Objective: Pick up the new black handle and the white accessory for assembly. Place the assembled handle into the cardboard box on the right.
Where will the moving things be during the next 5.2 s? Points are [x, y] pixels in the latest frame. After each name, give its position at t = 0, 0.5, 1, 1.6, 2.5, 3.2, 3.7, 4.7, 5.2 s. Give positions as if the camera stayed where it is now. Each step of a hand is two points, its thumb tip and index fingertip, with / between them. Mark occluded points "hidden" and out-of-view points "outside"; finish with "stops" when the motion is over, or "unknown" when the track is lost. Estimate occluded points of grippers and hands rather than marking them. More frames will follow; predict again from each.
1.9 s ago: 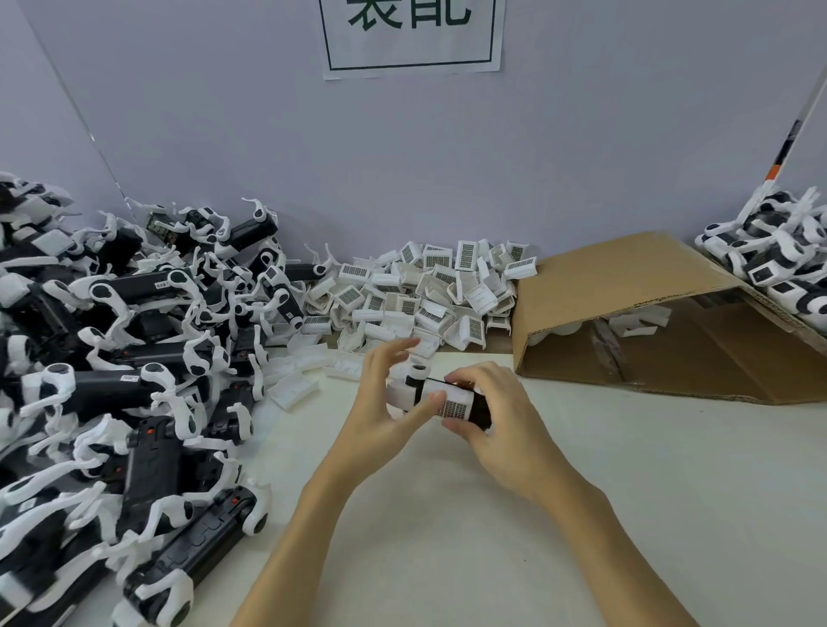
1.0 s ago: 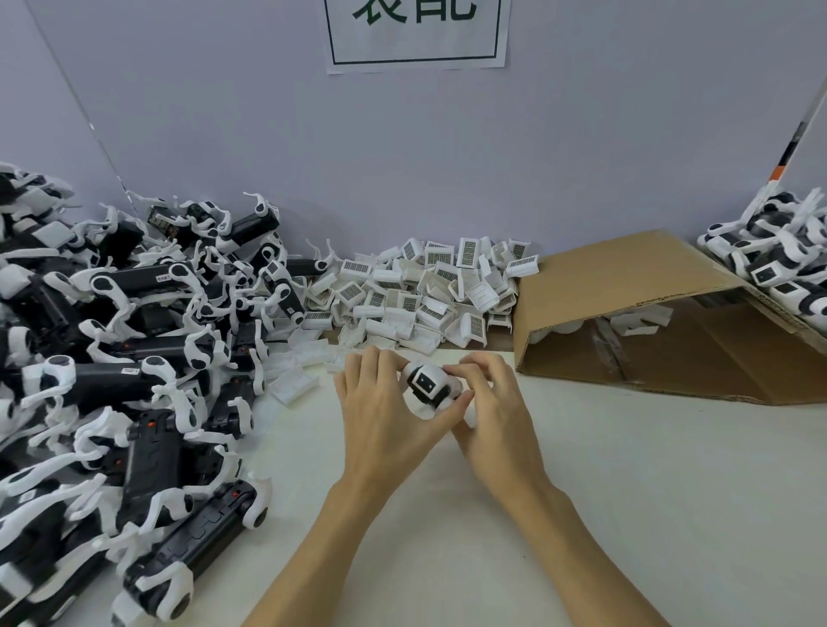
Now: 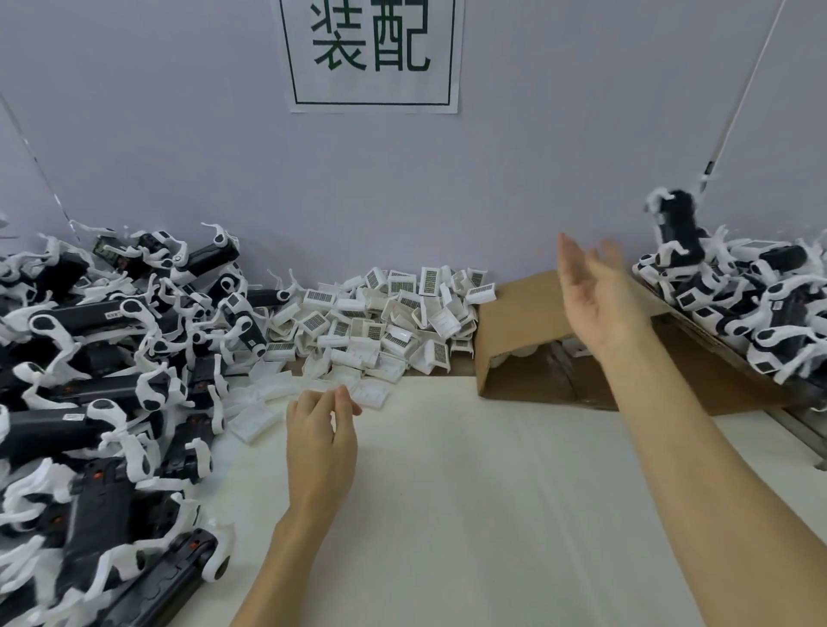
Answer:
black handle with white clips: [677, 225] [647, 260] stops
black handle with white clips: [189, 446] [189, 446] [213, 456] [339, 392] [422, 416] [413, 418] [409, 408] [430, 420] [409, 425]
left hand: [341, 391]/[361, 414] [291, 421]/[260, 399] [266, 444]/[274, 408] [348, 410]/[343, 376] [395, 390]/[404, 410] [368, 377]/[396, 386] [384, 396]/[380, 359] [425, 413]/[414, 383] [389, 397]/[381, 389]
right hand: [582, 256]/[586, 241] [409, 431]/[389, 432] [407, 435]/[386, 437] [404, 415]/[407, 391] [441, 381]/[419, 401] [458, 467]/[419, 395] [426, 406]/[414, 401] [430, 437]/[420, 388] [396, 452]/[408, 391]

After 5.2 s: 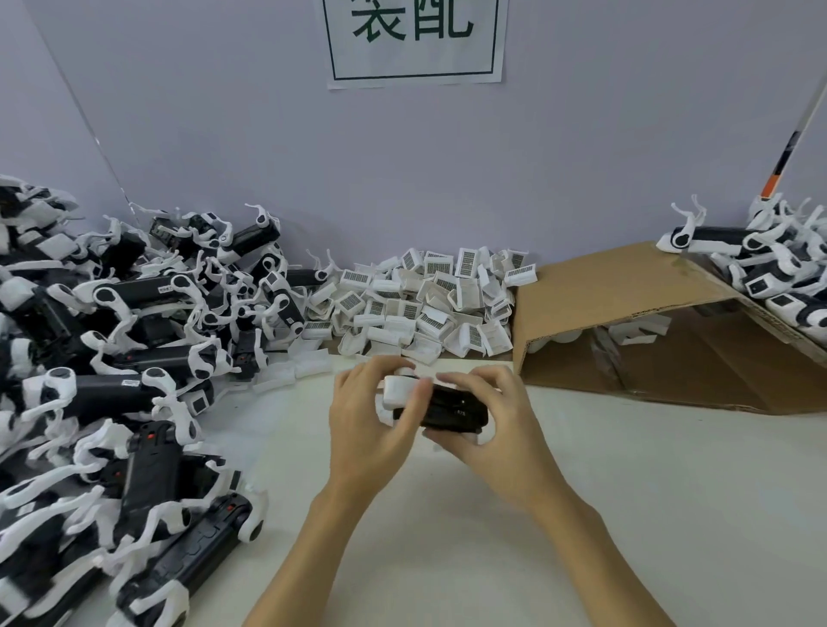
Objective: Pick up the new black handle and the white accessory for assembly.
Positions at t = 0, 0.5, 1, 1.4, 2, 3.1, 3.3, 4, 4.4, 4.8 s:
black handle with white clips: [439, 405] [433, 384] [426, 385] [426, 387] [434, 404] [427, 384] [402, 414] [335, 407] [347, 405] [379, 418]
white cover with barcode label: hidden hidden hidden hidden hidden hidden hidden hidden [414, 404] [451, 419]
left hand: [421, 377]/[413, 369] [380, 352]/[388, 340] [373, 352]/[382, 364] [391, 359]/[410, 377] [411, 367]/[421, 376] [380, 358]/[400, 350] [354, 350]/[385, 352] [242, 380]/[291, 390] [257, 378]/[305, 388] [299, 369]/[345, 388]
right hand: [427, 432]/[441, 372] [447, 421]/[462, 359] [469, 390]/[457, 354] [443, 402]/[456, 349] [443, 411]/[447, 396] [428, 418]/[439, 376] [413, 436]/[408, 402] [387, 416]/[394, 389] [411, 410]/[428, 416] [407, 408]/[439, 382]

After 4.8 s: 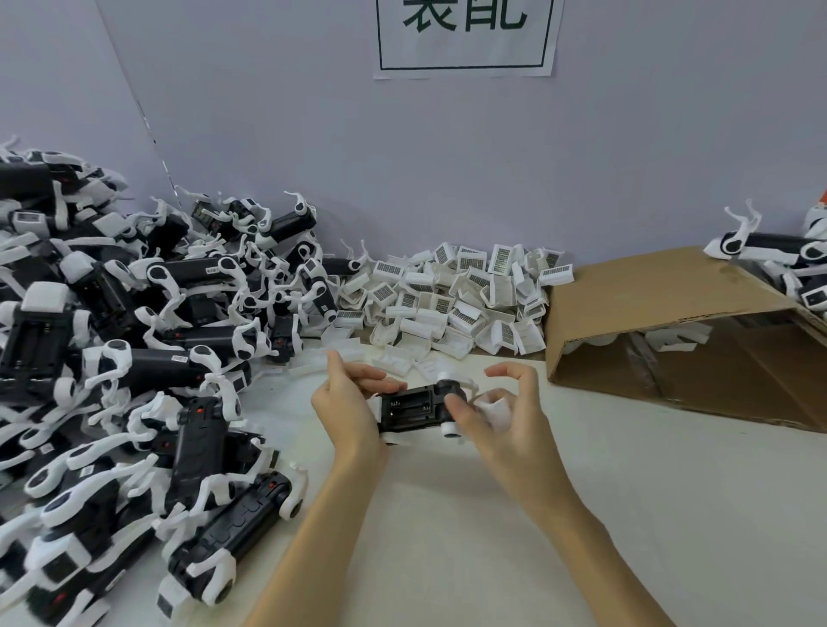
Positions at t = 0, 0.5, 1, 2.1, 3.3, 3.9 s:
black handle with white clips: [417, 408] [470, 375] [461, 387] [474, 404] [476, 399] [467, 397]
white cover with barcode label: [492, 414] [545, 399] [549, 405] [482, 398] [488, 397] [477, 393]
left hand: [339, 355]/[383, 377] [450, 359]/[439, 343] [421, 350]/[432, 365] [464, 365]/[469, 384] [477, 375]/[474, 388] [454, 364]/[454, 381]
right hand: [451, 399]/[480, 377] [512, 370]/[512, 364] [547, 359]/[528, 372] [474, 433]/[490, 376] [479, 427]/[486, 385] [465, 419]/[487, 372]

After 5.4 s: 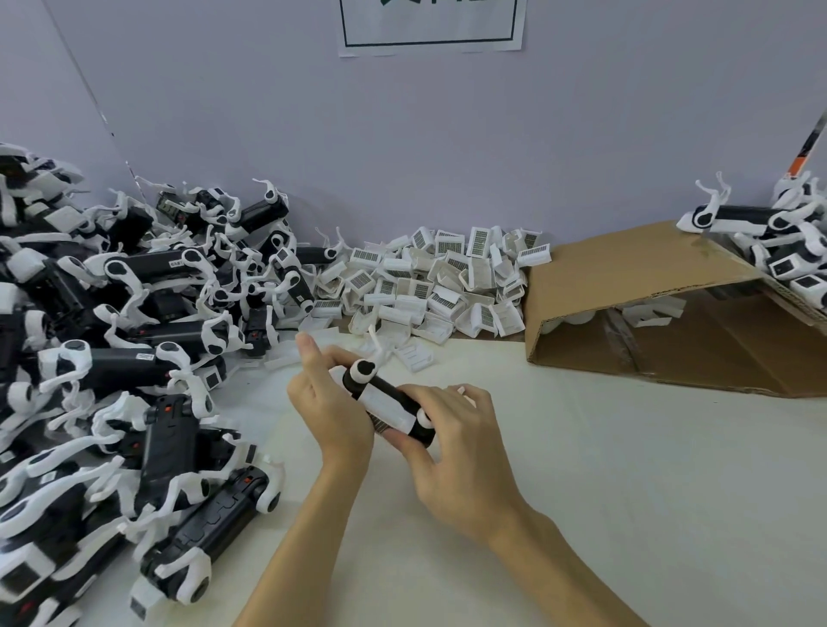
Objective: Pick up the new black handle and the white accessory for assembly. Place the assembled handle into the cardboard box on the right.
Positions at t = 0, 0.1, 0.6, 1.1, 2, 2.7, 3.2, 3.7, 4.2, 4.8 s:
black handle with white clips: [386, 403] [387, 402] [443, 398] [446, 398] [446, 401] [442, 375] [448, 394] [440, 389] outside hidden
white cover with barcode label: [386, 407] [387, 406] [450, 395] [453, 395] [453, 400] [452, 378] [450, 389] [449, 378] hidden hidden
left hand: [303, 336]/[366, 376] [306, 332]/[370, 375] [442, 366]/[453, 353] [441, 373]/[455, 358] [451, 364]/[458, 362] [448, 370]/[431, 363] [426, 349]/[434, 375] [375, 332]/[406, 356] [387, 345]/[412, 390] [354, 354]/[343, 328]
right hand: [389, 424]/[396, 397] [388, 427]/[396, 397] [443, 403]/[437, 393] [442, 408]/[441, 387] [439, 414]/[433, 390] [445, 396]/[453, 358] [445, 407]/[448, 369] [443, 407]/[448, 379] [668, 219]/[652, 207] [475, 381]/[454, 376]

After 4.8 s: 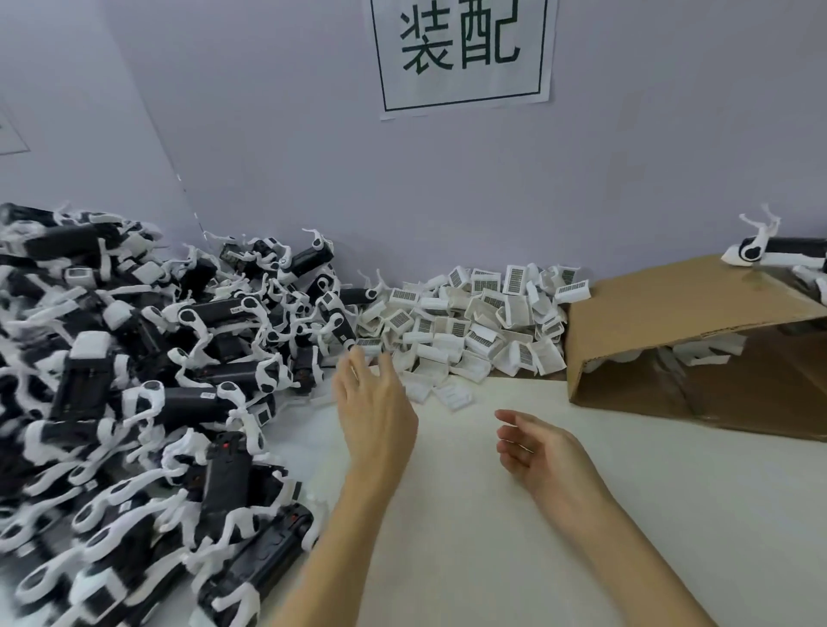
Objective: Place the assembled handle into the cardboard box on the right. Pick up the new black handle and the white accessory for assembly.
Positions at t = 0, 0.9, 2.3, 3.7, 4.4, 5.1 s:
black handle with white clips: [306, 367] [513, 375] [510, 408] [517, 432] [483, 413] [443, 441]
left hand: [392, 394]/[382, 368] [497, 386]/[482, 367] [440, 378]/[467, 386] [515, 439]/[501, 390] [458, 383]/[434, 352] [376, 378]/[423, 415]
right hand: [514, 423]/[492, 417] [559, 374]/[526, 388] [551, 388]/[545, 411] [488, 449]/[481, 404] [502, 424]/[493, 420] [456, 479]/[470, 417]

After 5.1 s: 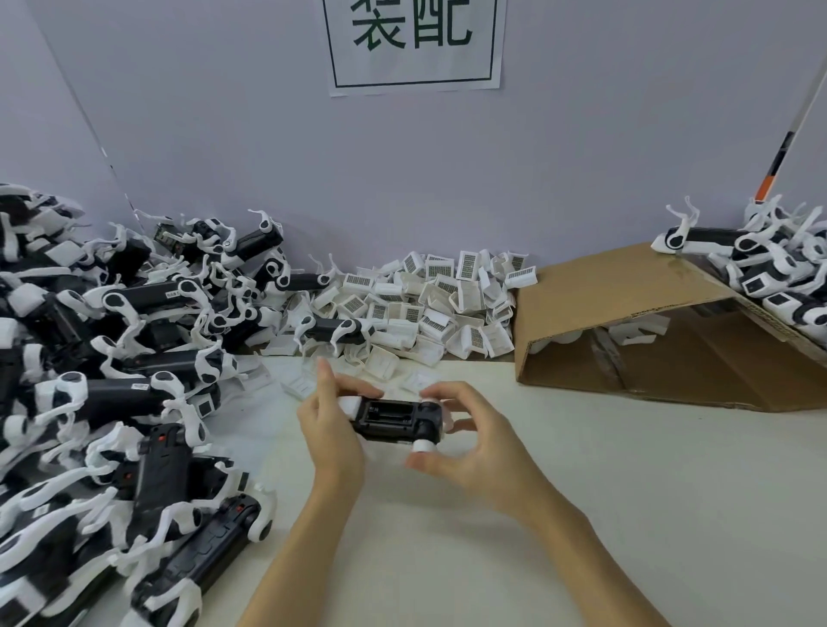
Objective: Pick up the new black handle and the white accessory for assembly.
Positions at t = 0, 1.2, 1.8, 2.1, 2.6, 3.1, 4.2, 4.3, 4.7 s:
black handle with white clips: [393, 420] [401, 419] [423, 420] [419, 417] [429, 422] [427, 424] [446, 400] [443, 401] [446, 392]
white cover with barcode label: [417, 383] [478, 387] [428, 406] [423, 411] [430, 412] [428, 415] [450, 405] [448, 405] [456, 386]
left hand: [326, 362]/[375, 398] [345, 360]/[384, 395] [366, 368]/[396, 377] [373, 366]/[398, 375] [415, 370]/[411, 376] [408, 368]/[411, 382] [441, 393]/[418, 373] [439, 391]/[415, 375] [444, 398]/[433, 382]
right hand: [408, 458]/[421, 397] [461, 384]/[479, 379] [417, 423]/[422, 378] [423, 446]/[425, 391] [426, 436]/[433, 392] [424, 438]/[422, 396] [459, 413]/[463, 385] [456, 413]/[461, 383] [460, 413]/[462, 370]

